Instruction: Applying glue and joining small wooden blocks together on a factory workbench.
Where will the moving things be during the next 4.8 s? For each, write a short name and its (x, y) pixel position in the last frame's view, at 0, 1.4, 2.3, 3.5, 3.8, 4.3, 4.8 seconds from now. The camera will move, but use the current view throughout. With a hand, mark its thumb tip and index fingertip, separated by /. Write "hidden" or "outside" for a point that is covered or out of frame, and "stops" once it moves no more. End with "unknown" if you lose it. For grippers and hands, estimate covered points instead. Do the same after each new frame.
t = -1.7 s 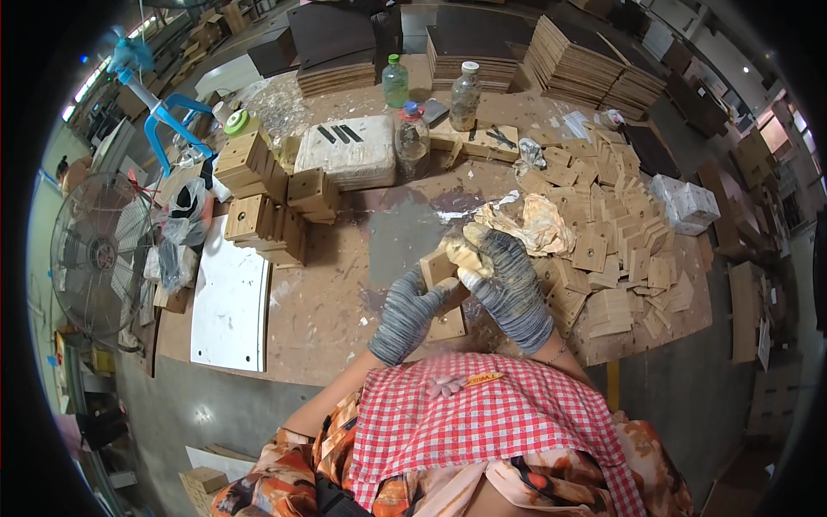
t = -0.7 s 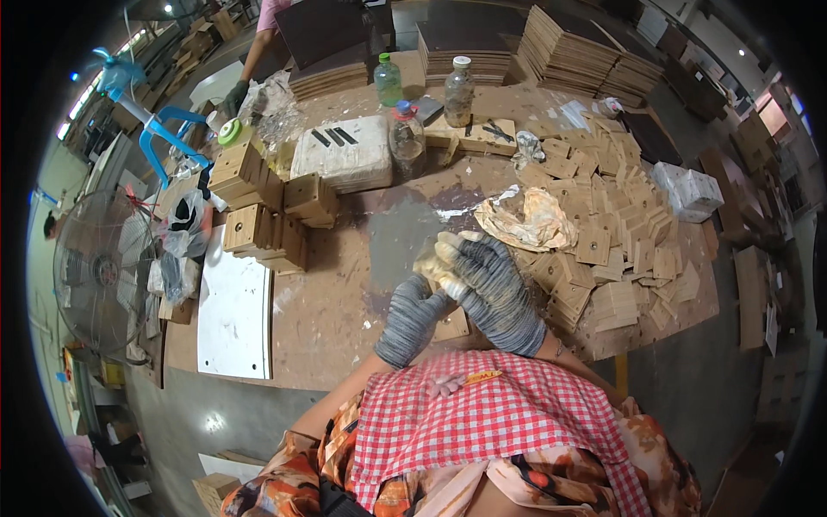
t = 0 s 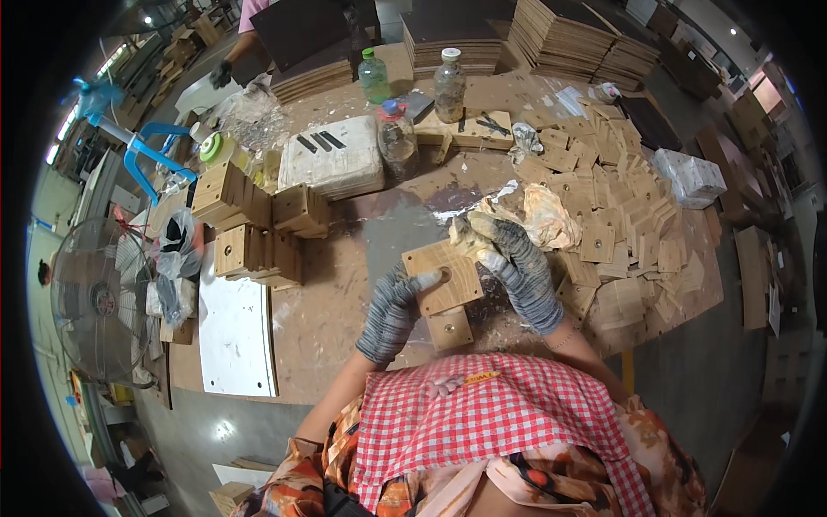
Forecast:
square wooden block with holes: (442, 275) (442, 291) (429, 253) (438, 258) (424, 273) (415, 259) (446, 269)
small yellowish rag: (468, 237) (494, 237) (475, 266) (497, 238) (474, 247) (460, 272) (486, 248)
left hand: (434, 274)/(439, 262) (434, 296)/(440, 277) (412, 258)/(423, 246) (429, 279)/(421, 260) (401, 265)/(414, 261) (392, 261)/(406, 251) (442, 282)/(443, 277)
right hand: (488, 256)/(482, 225) (511, 255)/(508, 225) (473, 296)/(465, 275) (500, 263)/(487, 246) (494, 270)/(481, 237) (465, 298)/(456, 275) (499, 271)/(503, 234)

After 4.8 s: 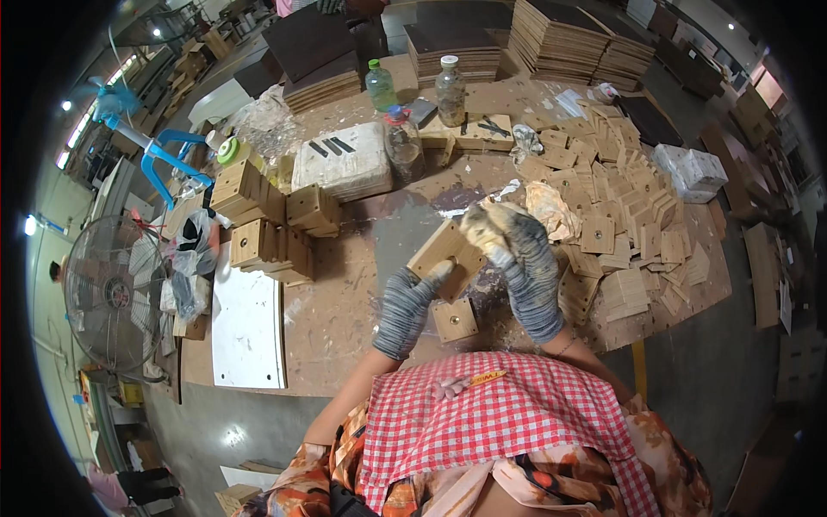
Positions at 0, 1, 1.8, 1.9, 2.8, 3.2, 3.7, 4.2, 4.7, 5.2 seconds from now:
square wooden block with holes: (447, 257) (447, 262) (445, 265) (447, 269) (471, 269) (469, 265) (479, 284) (455, 280) (458, 283) (465, 280)
small yellowish rag: (481, 230) (470, 234) (493, 262) (493, 265) (519, 252) (517, 249) (492, 256) (473, 273) (479, 259) (473, 251)
left hand: (443, 268)/(445, 266) (442, 272)/(443, 263) (427, 287)/(434, 266) (430, 291)/(437, 266) (459, 299)/(446, 246) (457, 297)/(441, 246) (456, 304)/(453, 268) (452, 293)/(448, 264) (459, 295)/(449, 270) (460, 284)/(449, 267)
right hand: (494, 251)/(496, 216) (488, 251)/(483, 223) (504, 273)/(492, 259) (503, 276)/(493, 260) (538, 261)/(517, 242) (548, 257)/(520, 234) (517, 258)/(498, 244) (491, 295)/(482, 264) (506, 277)/(492, 240) (491, 267)/(489, 231)

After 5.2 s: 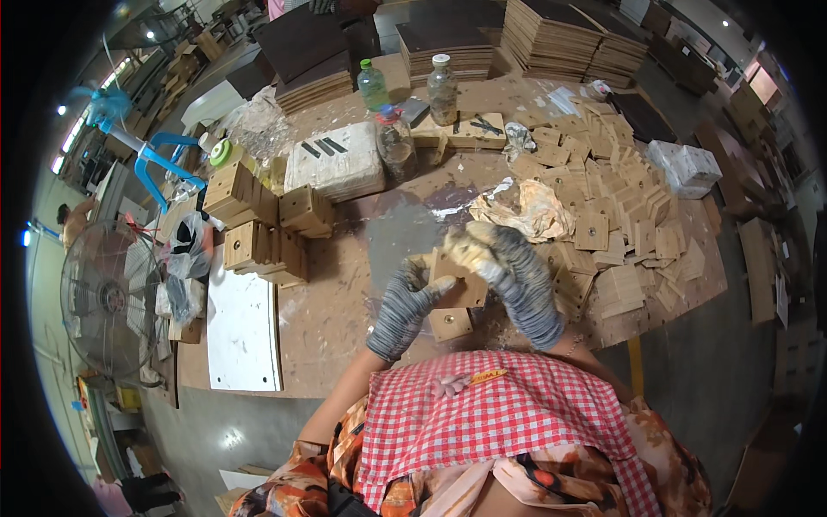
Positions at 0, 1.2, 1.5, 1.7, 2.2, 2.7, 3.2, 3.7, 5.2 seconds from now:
square wooden block with holes: (457, 279) (451, 265) (441, 272) (444, 269) (444, 267) (440, 258) (444, 264) (433, 247) (437, 243)
small yellowish rag: (465, 249) (481, 233) (435, 249) (447, 242) (477, 232) (475, 256) (483, 238) (466, 263) (472, 267)
left hand: (452, 282)/(441, 266) (442, 266)/(437, 240) (456, 286)/(447, 284) (450, 274)/(444, 247) (427, 256)/(436, 249) (428, 248)/(434, 243) (434, 263)/(435, 256) (418, 249)/(422, 238) (425, 256)/(432, 250)
right hand: (484, 265)/(481, 229) (496, 254)/(493, 223) (452, 268)/(446, 236) (468, 262)/(463, 232) (493, 259)/(488, 228) (489, 280)/(483, 256) (497, 254)/(494, 225) (469, 290)/(459, 269) (471, 295)/(464, 272)

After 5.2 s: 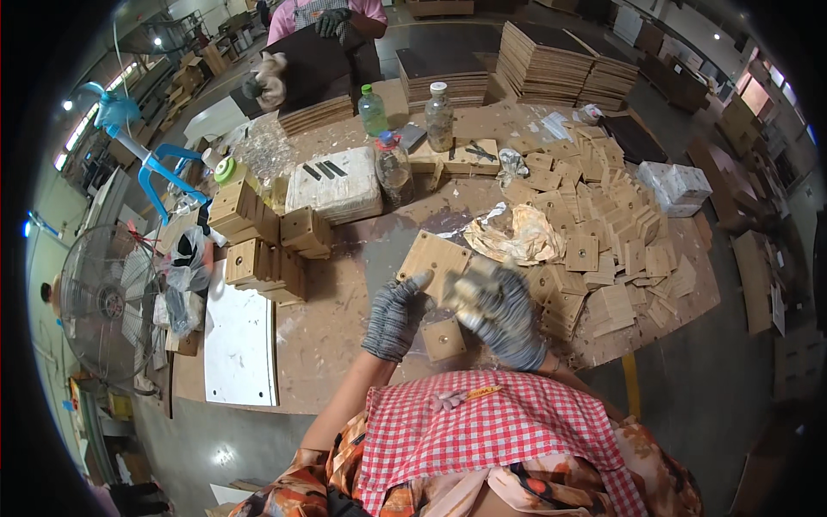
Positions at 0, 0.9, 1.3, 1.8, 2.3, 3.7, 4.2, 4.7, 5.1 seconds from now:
square wooden block with holes: (433, 266) (413, 287) (397, 296) (399, 299) (429, 298) hidden hidden hidden hidden
square wooden block with holes: (443, 340) (443, 340) (443, 340) (443, 340) (443, 340) (443, 340) (447, 339) (429, 315) (432, 295)
small yellowish rag: (467, 290) (491, 274) (491, 300) (484, 302) (481, 298) (503, 302) (463, 319) (465, 302) (452, 282)
left hand: (421, 279)/(428, 273) (404, 279)/(418, 286) (427, 286)/(417, 315) (438, 287)/(418, 323) (418, 288)/(433, 311) (416, 328)/(408, 304) (443, 363)/(430, 323) (410, 315)/(416, 310) (427, 301)/(429, 293)
right hand: (465, 316)/(459, 294) (496, 283)/(500, 262) (489, 307)/(492, 287) (483, 307)/(490, 282) (479, 306)/(482, 285) (497, 307)/(499, 294) (473, 324)/(462, 321) (482, 304)/(461, 300) (466, 288)/(450, 283)

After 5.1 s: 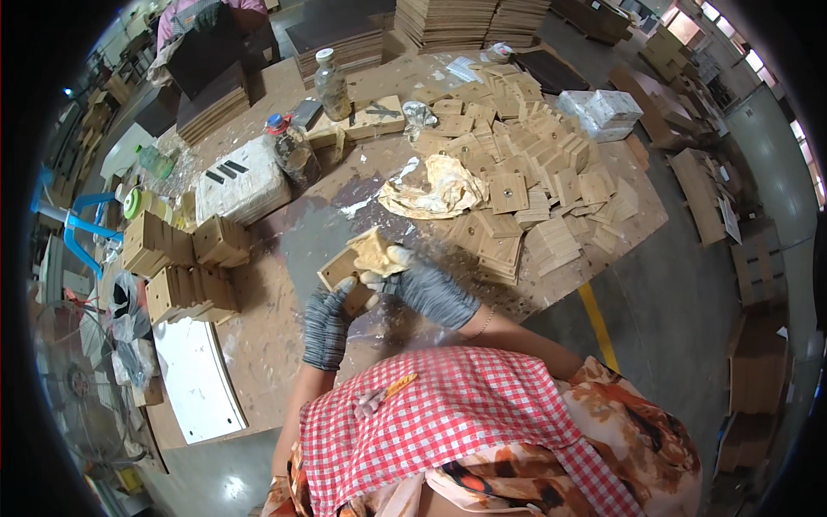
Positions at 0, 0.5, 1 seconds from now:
small yellowish rag: (372, 253) (348, 275) (396, 230)
left hand: (350, 280)/(353, 270) (367, 290)/(363, 276) (355, 286)/(358, 269)
right hand: (387, 256)/(371, 255) (363, 293)/(352, 260) (410, 240)/(403, 212)

